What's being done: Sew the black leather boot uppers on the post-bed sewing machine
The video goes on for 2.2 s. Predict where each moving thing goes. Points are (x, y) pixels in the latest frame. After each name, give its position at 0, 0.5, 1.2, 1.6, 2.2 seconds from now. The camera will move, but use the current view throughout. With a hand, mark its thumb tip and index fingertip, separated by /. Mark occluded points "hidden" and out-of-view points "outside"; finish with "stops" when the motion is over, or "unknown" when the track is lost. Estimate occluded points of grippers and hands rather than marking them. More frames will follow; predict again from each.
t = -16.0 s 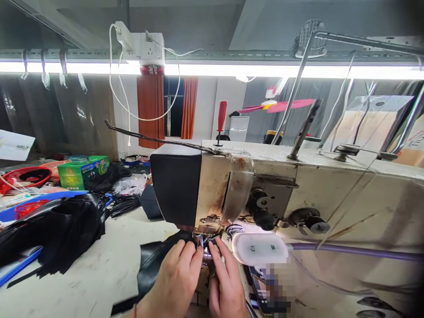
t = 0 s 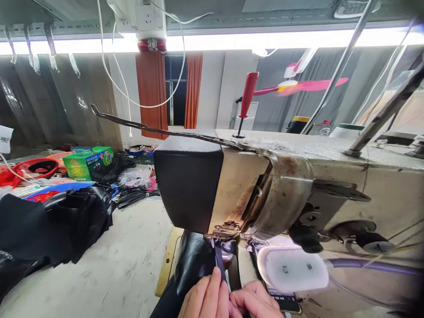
black leather boot upper: (189, 274) (185, 276) (177, 285) (173, 275) (177, 256)
left hand: (218, 290)/(224, 284) (213, 282)/(220, 272) (213, 301)/(221, 269) (212, 292)/(220, 264) (208, 284)/(220, 258)

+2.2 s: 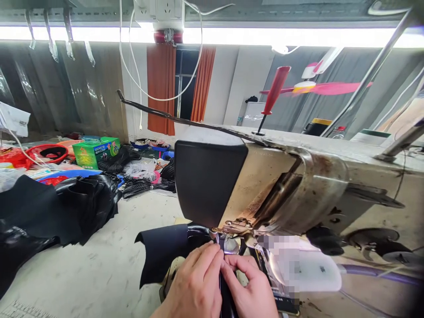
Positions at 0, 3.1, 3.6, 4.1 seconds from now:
black leather boot upper: (182, 247) (198, 244) (202, 244) (203, 247)
left hand: (212, 276)/(225, 254) (225, 315)/(220, 259) (210, 289)/(218, 267) (205, 284)/(218, 277)
right hand: (222, 261)/(220, 268) (222, 259)/(231, 287) unknown

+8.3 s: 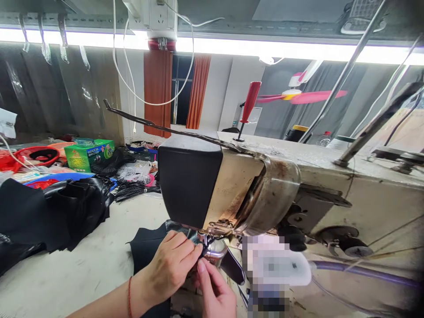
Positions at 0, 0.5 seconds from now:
black leather boot upper: (162, 249) (156, 266)
left hand: (196, 255)/(202, 247) (196, 267)/(203, 267)
right hand: (201, 262)/(197, 260) (210, 259)/(191, 251)

